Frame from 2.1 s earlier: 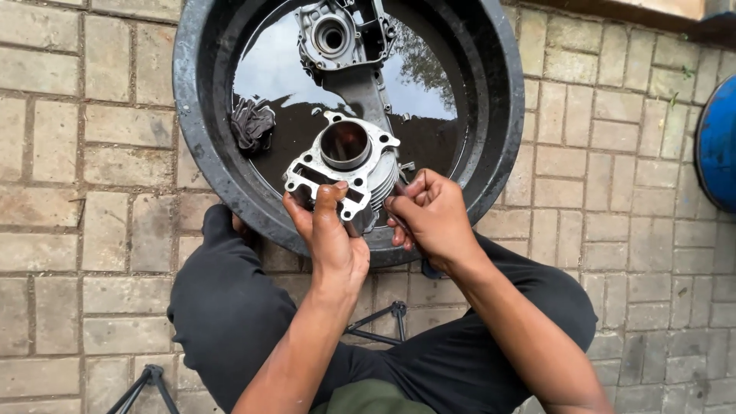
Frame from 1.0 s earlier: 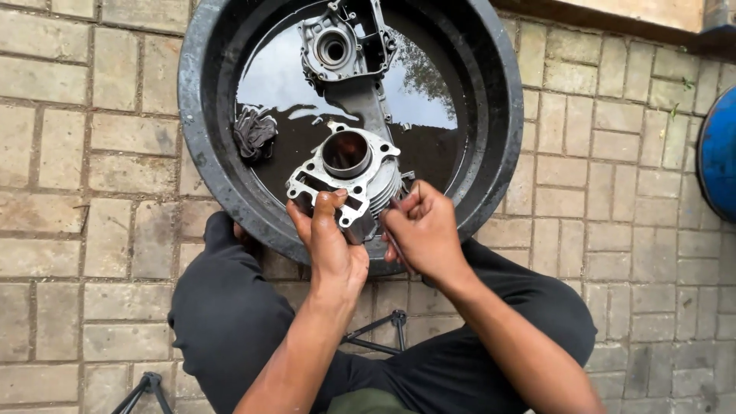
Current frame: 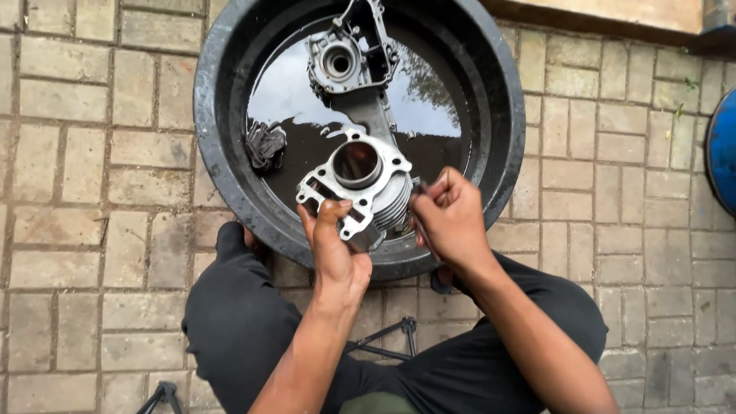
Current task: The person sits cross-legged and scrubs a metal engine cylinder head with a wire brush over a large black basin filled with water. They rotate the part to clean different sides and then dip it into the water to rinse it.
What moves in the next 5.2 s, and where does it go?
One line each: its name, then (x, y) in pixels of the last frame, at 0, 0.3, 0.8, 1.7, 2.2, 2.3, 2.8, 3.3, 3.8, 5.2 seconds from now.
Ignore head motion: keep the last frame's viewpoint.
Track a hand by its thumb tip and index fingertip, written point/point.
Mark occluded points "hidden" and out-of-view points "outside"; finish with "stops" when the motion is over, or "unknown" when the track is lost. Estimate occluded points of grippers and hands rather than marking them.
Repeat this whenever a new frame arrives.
folded piece of sandpaper: (419, 207) (413, 208) (412, 190) (409, 209) (418, 190) (414, 196) (430, 223) (422, 221) (423, 230) (419, 208)
left hand: (347, 209)/(323, 199) (340, 206)/(315, 194) (344, 206)/(320, 199) (344, 206)/(319, 202) (344, 206)/(321, 202) (347, 206)/(322, 201) (350, 205)/(327, 198) (346, 205)/(322, 201) (342, 201)/(320, 200) (332, 196)/(312, 199)
right hand: (417, 200)/(427, 199) (409, 204)/(421, 205) (411, 197)/(421, 197) (402, 210)/(414, 209) (412, 196)/(425, 195) (410, 206)/(420, 203) (413, 217)/(425, 207) (410, 216)/(422, 213) (405, 213)/(415, 204) (411, 213)/(439, 201)

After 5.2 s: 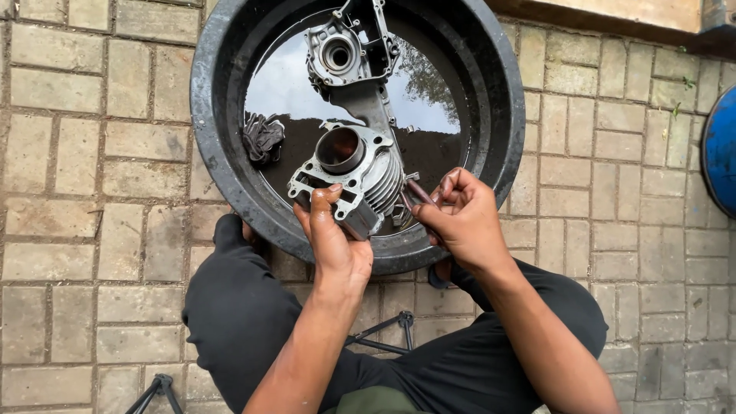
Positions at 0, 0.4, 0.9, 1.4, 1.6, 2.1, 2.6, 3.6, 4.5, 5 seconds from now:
finned metal engine cylinder: (346, 176) (343, 174) (346, 178) (337, 174) (341, 175) (346, 175) (353, 177) (351, 175) (362, 180) (373, 190)
folded piece of sandpaper: (422, 202) (401, 233) (407, 235) (408, 215) (401, 218) (400, 222) (399, 228) (403, 220) (419, 217) (439, 225)
left hand: (334, 188)/(314, 192) (337, 188)/(313, 191) (341, 188)/(314, 195) (330, 187)/(307, 193) (332, 185)/(309, 192) (337, 187)/(313, 193) (346, 191)/(319, 192) (350, 192)/(320, 188) (347, 206)/(324, 194) (351, 213)/(333, 182)
right hand: (414, 207)/(442, 196) (389, 215)/(402, 190) (390, 218)/(403, 190) (414, 217)/(411, 204) (411, 217)/(405, 223) (408, 219)/(410, 236) (399, 215)/(404, 229) (410, 213)/(406, 220) (427, 211)/(418, 218) (443, 210)/(438, 219)

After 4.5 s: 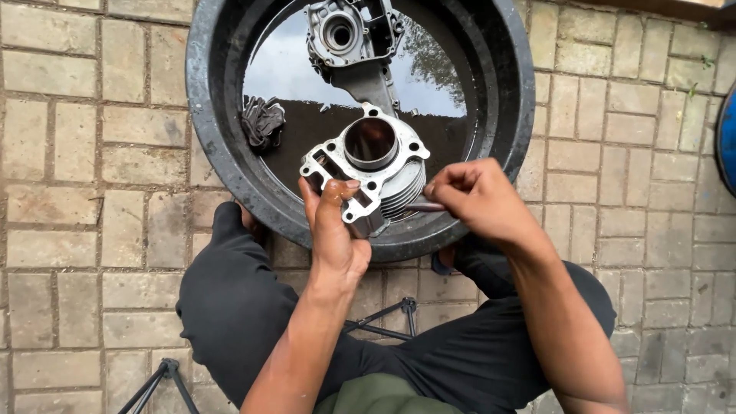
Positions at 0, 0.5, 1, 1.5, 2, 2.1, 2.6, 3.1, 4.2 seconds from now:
finned metal engine cylinder: (367, 167) (378, 177) (385, 182) (385, 181) (367, 167) (366, 165) (359, 159) (363, 163) (372, 169)
folded piece of sandpaper: (425, 205) (447, 213) (454, 223) (446, 220) (424, 205) (417, 208) (403, 216) (418, 209) (419, 236)
left hand: (351, 194)/(327, 181) (355, 201)/(336, 169) (363, 200)/(341, 150) (370, 196)/(347, 149) (360, 189)/(333, 176) (359, 190)/(331, 177) (349, 182)/(323, 173) (354, 188)/(327, 177) (352, 195)/(329, 170)
right hand: (434, 199)/(425, 207) (451, 197)/(446, 208) (459, 208)/(459, 221) (452, 210)/(449, 219) (439, 201)/(431, 212) (434, 204)/(424, 213) (413, 210)/(402, 219) (429, 206)/(417, 214) (424, 225)/(420, 233)

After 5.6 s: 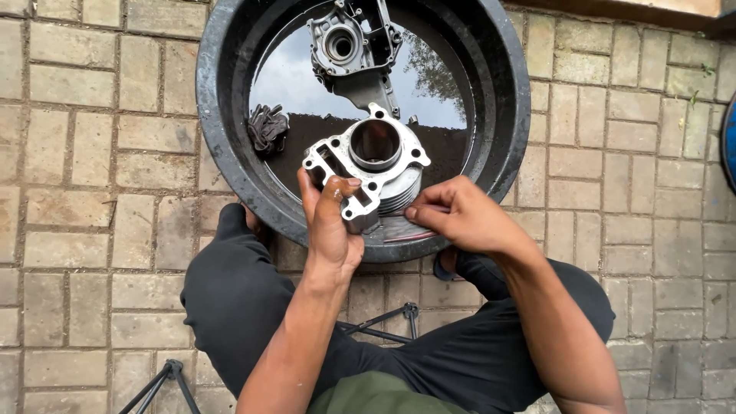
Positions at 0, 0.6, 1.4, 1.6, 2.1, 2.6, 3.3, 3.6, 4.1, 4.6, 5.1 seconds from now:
folded piece of sandpaper: (406, 229) (409, 219) (408, 209) (426, 204) (441, 208) (418, 234) (397, 228) (399, 223) (415, 203) (402, 216) (404, 210)
right hand: (416, 222)/(409, 232) (415, 211)/(406, 221) (423, 205)/(417, 220) (433, 197)/(427, 212) (445, 199)/(441, 214) (425, 229)/(427, 248) (410, 219)/(406, 233) (409, 214)/(409, 230) (422, 198)/(412, 212) (411, 213)/(403, 225) (415, 204)/(408, 218)

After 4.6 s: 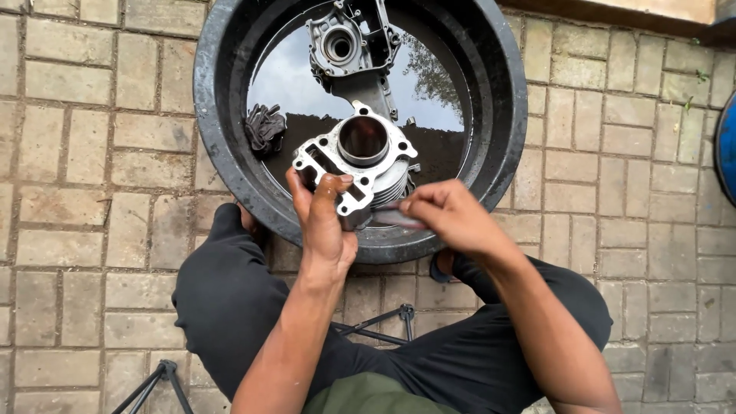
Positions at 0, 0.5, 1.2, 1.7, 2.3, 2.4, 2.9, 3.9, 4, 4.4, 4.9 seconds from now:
right hand: (407, 214)/(399, 226) (411, 205)/(404, 219) (407, 200)/(400, 215) (400, 206)/(402, 229) (404, 204)/(405, 225) (399, 211)/(398, 236) (398, 214)/(402, 236) (408, 220)/(420, 247) (407, 219)/(418, 244) (406, 201)/(411, 225) (400, 206)/(396, 227)

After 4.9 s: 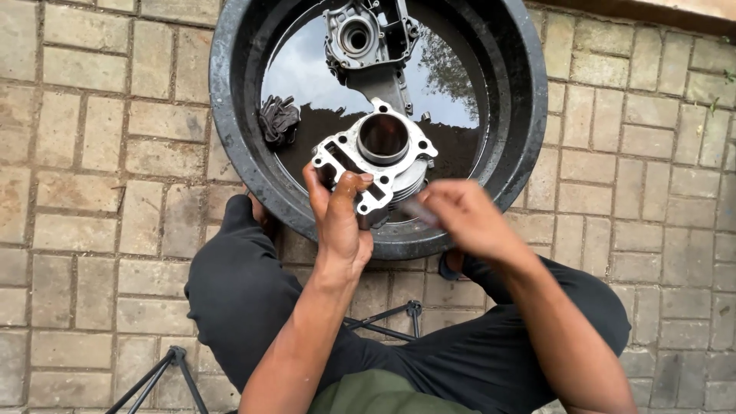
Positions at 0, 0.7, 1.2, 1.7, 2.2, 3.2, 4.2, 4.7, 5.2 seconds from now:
finned metal engine cylinder: (375, 160) (382, 157) (381, 158) (378, 160) (377, 155) (433, 174) (404, 200) (413, 198) (393, 191)
folded piece of sandpaper: (419, 209) (426, 208) (409, 223) (444, 193) (487, 154) (503, 205) (476, 231) (475, 275) (412, 300)
left hand: (361, 181)/(337, 163) (370, 176)/(341, 154) (364, 180)/(340, 155) (364, 193)/(340, 170) (354, 187)/(339, 144) (403, 182)/(405, 174) (380, 193)/(396, 194) (376, 184)/(401, 185) (333, 134)/(382, 138)
right hand: (418, 203)/(413, 224) (422, 196)/(430, 220) (411, 214)/(425, 237) (439, 177)/(443, 204) (493, 147)/(474, 153) (420, 219)/(497, 190) (413, 254)/(472, 225) (460, 252)/(475, 235) (410, 267)/(415, 252)

